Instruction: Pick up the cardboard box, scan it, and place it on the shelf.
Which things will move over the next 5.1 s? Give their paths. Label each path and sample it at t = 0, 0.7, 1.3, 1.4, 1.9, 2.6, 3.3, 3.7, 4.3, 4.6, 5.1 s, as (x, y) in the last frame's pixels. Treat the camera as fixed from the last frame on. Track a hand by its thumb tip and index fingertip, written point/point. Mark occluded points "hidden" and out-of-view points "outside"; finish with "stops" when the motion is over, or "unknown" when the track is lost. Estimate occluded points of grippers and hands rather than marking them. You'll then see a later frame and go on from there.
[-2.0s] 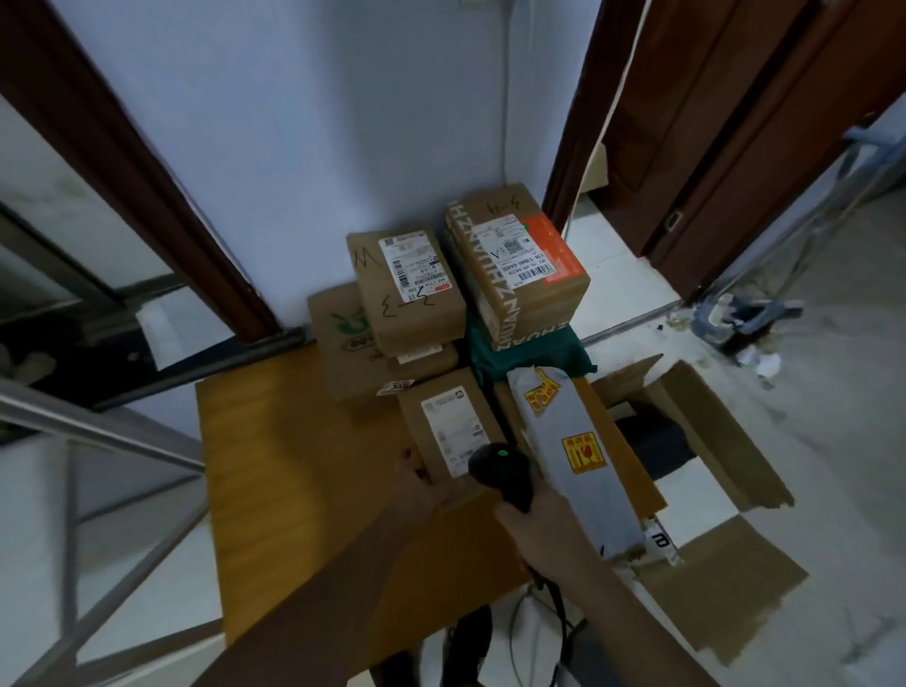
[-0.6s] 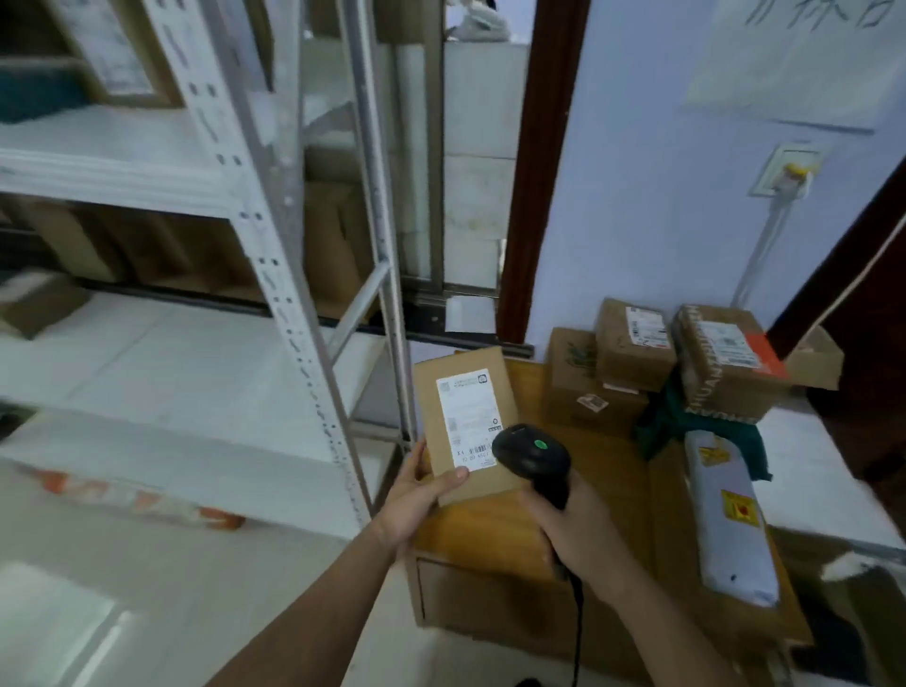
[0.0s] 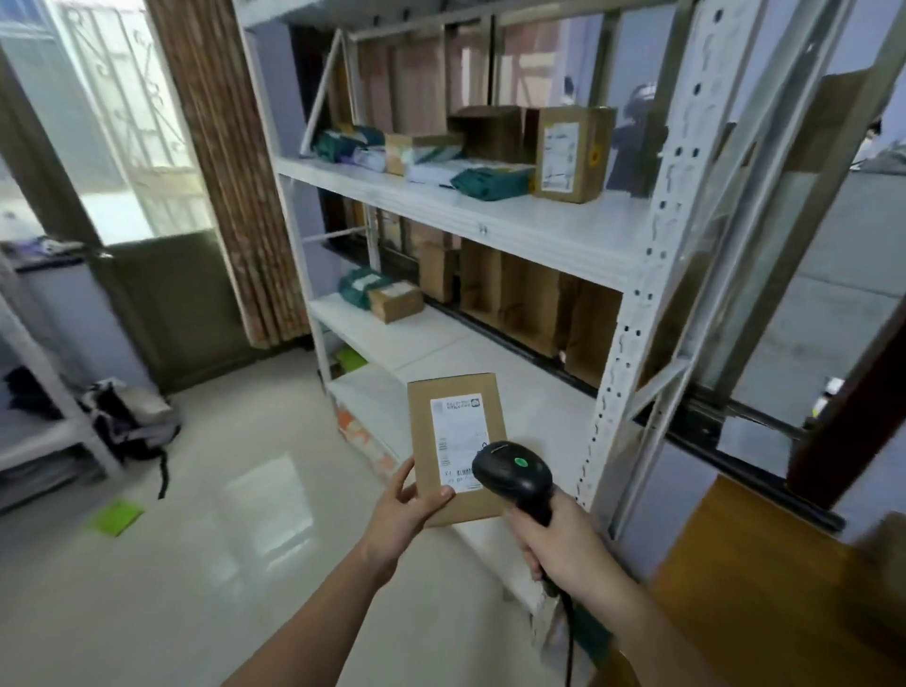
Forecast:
black barcode scanner: (517, 476) (364, 352) (335, 289) (343, 283) (370, 272) (372, 272) (373, 277) (373, 279) (380, 281) (394, 291) (409, 346)
small cardboard box with white label: (459, 445) (317, 361) (318, 309) (330, 301) (365, 300) (379, 310) (384, 304) (402, 295) (400, 293) (400, 293) hidden
left hand: (460, 498)/(430, 458) (309, 379)/(297, 382) (309, 318)/(306, 328) (320, 307)/(316, 322) (353, 298)/(350, 310) (370, 309)/(367, 319) (369, 321)/(384, 317) (384, 309)/(407, 302) (398, 310)/(419, 303) (411, 316)/(439, 307) (444, 383)/(482, 380)
right hand: (507, 511)/(512, 508) (361, 370)/(367, 373) (330, 301)/(331, 302) (338, 296)/(338, 296) (363, 282)/(363, 281) (363, 279)/(363, 278) (363, 284)/(363, 282) (363, 286)/(363, 284) (368, 288)/(369, 289) (380, 297)/(383, 300) (393, 353)/(402, 351)

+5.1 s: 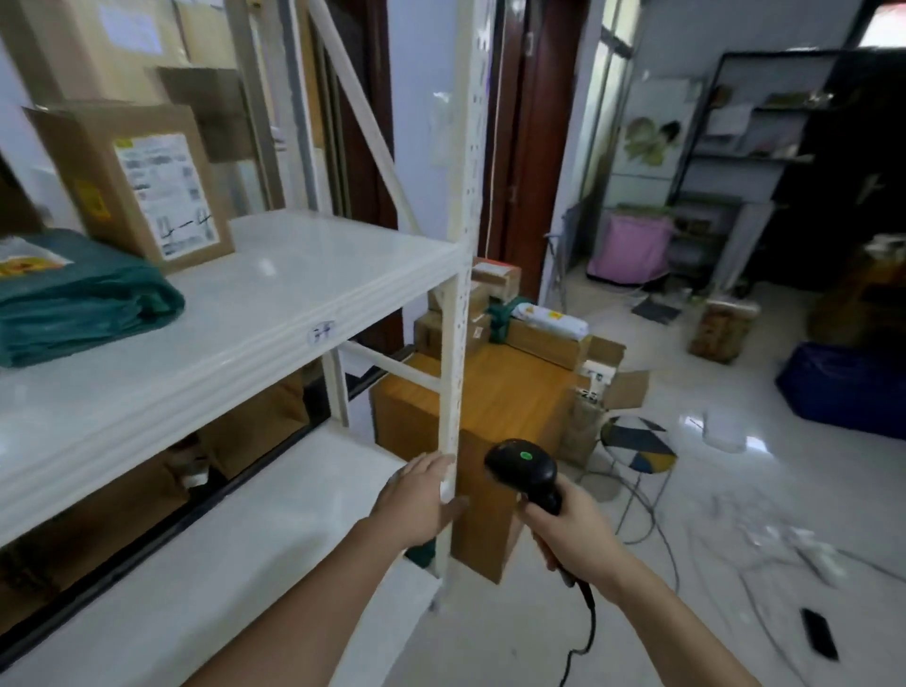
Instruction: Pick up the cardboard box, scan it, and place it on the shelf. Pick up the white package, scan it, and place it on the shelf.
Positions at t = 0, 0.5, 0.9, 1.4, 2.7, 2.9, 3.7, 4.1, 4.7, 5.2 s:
black barcode scanner: (525, 470) (621, 389) (634, 354) (627, 306) (604, 280) (599, 284) (578, 279) (568, 271) (566, 274) (564, 284)
white package with yellow stickers: (549, 320) (549, 320) (549, 320) (549, 320) (552, 321) (552, 316) (538, 308) (530, 303) (531, 303) (526, 312)
left hand: (475, 492)/(460, 448) (570, 411)/(560, 385) (587, 374)/(582, 355) (588, 332)/(575, 322) (568, 317)/(540, 326) (558, 304)/(537, 321) (552, 312)/(539, 315) (552, 312)/(535, 309) (554, 315)/(537, 310) (540, 316)/(529, 317)
right hand: (527, 505)/(523, 489) (615, 412)/(616, 407) (628, 370)/(630, 371) (626, 316)/(625, 315) (605, 289)/(607, 283) (601, 291)/(605, 290) (581, 290)/(588, 287) (571, 282)/(578, 275) (568, 284)/(571, 277) (571, 297)/(573, 293)

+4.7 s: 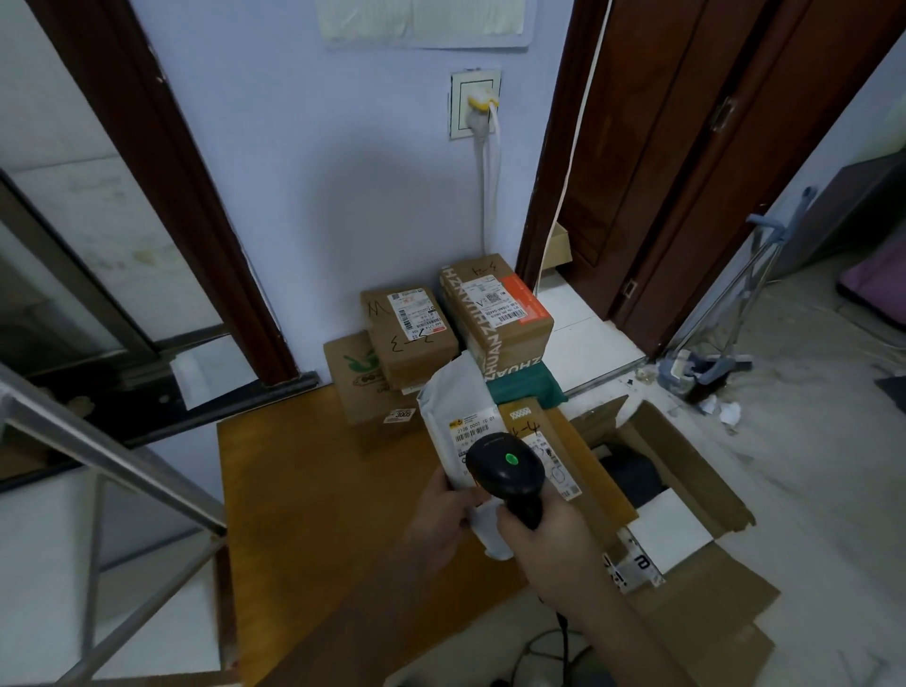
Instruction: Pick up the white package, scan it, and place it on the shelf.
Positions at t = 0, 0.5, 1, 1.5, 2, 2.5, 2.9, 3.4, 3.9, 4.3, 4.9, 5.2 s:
black barcode scanner: (508, 473) (444, 531) outside hidden hidden hidden hidden outside outside outside hidden hidden
white package with yellow stickers: (467, 442) (398, 489) outside hidden hidden hidden outside outside outside outside outside outside
left hand: (490, 505)/(478, 461) (412, 521)/(406, 496) outside unknown
right hand: (496, 507)/(505, 502) (437, 583)/(442, 581) outside unknown

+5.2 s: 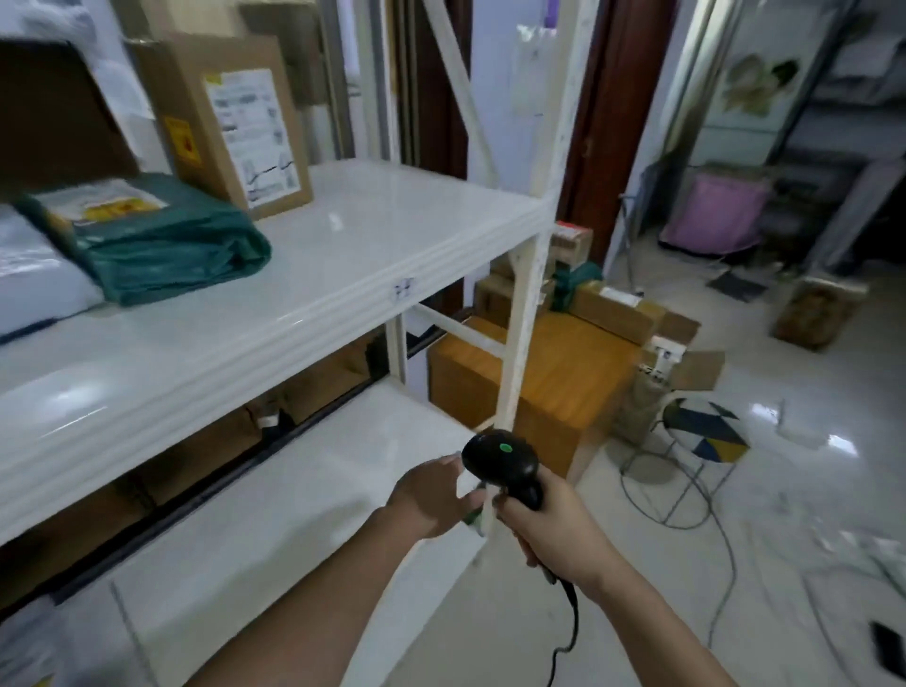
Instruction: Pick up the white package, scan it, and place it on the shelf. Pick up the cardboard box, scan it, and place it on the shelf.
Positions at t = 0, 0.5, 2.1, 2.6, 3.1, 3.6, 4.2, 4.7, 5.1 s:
black barcode scanner: (504, 463) (699, 347) (670, 258) (657, 265) (664, 260) (657, 259) (698, 342) (642, 433) (520, 553)
long cardboard box marked 4-4: (617, 312) (617, 312) hidden (614, 322) (620, 320) (586, 304) (591, 426) (525, 549) outside
left hand: (484, 488)/(467, 463) (649, 381)/(622, 371) unknown
right hand: (499, 501)/(494, 482) (697, 367)/(695, 356) (674, 268)/(679, 268) (665, 275)/(669, 273) (671, 270)/(673, 268) (670, 273)/(670, 271) (715, 358)/(720, 354) (660, 457)/(665, 451) (543, 581)/(548, 573)

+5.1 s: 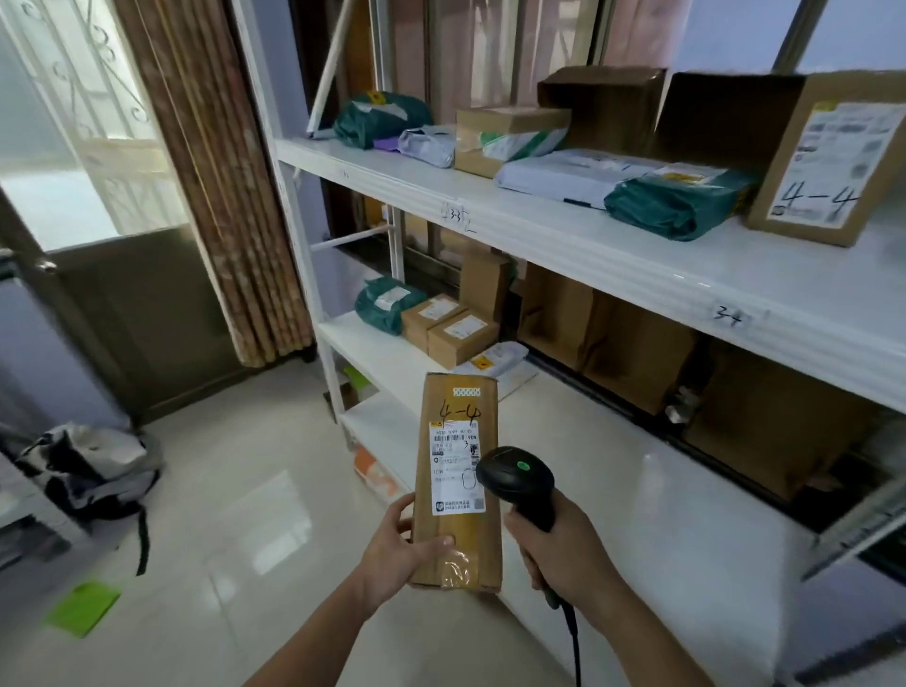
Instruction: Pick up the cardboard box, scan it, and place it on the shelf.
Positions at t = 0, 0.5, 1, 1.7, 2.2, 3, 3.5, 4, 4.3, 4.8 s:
black barcode scanner: (518, 480) (487, 382) (506, 361) (483, 345) (489, 351) (652, 534) outside outside hidden hidden
long cardboard box marked 4-4: (459, 479) (464, 397) (494, 385) (492, 371) (501, 358) hidden hidden hidden hidden hidden
left hand: (454, 540)/(421, 491) (443, 420)/(440, 406) (480, 393)/(474, 391) (462, 403)/(483, 395) (481, 387)/(502, 375) (714, 590)/(787, 597) outside outside outside outside
right hand: (502, 507)/(506, 507) (473, 402)/(475, 400) (494, 373)/(496, 370) (467, 357)/(469, 354) (472, 363)/(473, 364) (605, 538)/(630, 530) outside outside unknown

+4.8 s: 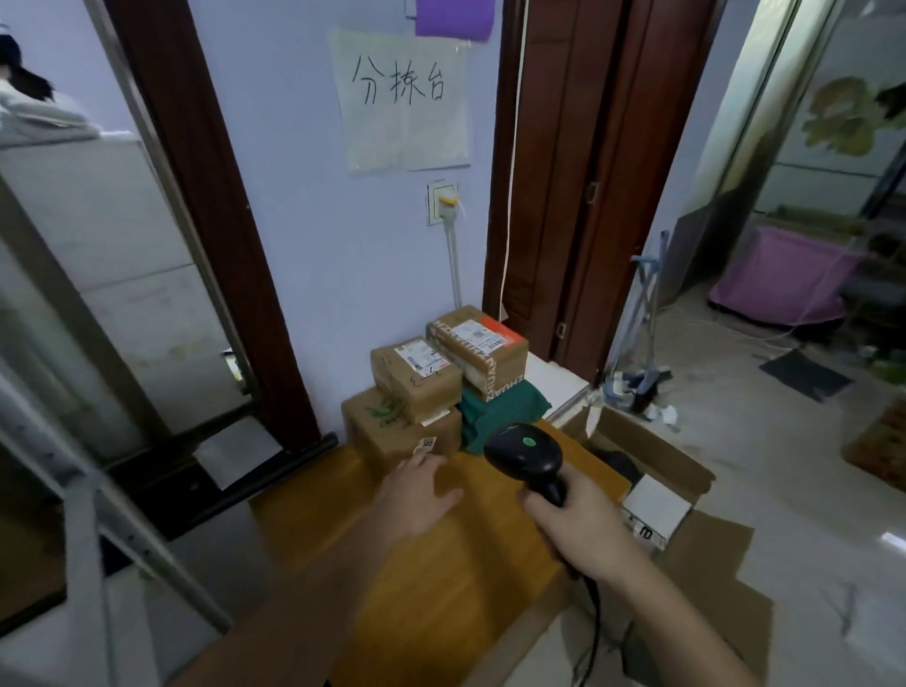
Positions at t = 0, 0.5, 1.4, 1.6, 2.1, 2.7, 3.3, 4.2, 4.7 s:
black barcode scanner: (525, 456) (497, 372) (491, 349) (492, 350) (490, 359) (484, 362) (482, 363) (483, 366) (475, 354)
left hand: (461, 483)/(446, 451) (438, 417)/(425, 400) (420, 367)/(391, 402) (422, 370)/(397, 401) (439, 379)/(404, 402) (441, 384)/(410, 408) (440, 388)/(412, 408) (443, 389)/(416, 409) (432, 382)/(405, 398)
right hand: (519, 491)/(520, 477) (492, 397)/(493, 389) (491, 369)/(494, 366) (491, 371)/(494, 367) (490, 378)/(493, 376) (485, 381)/(488, 380) (482, 383)/(485, 382) (484, 386)/(484, 383) (474, 377)/(476, 373)

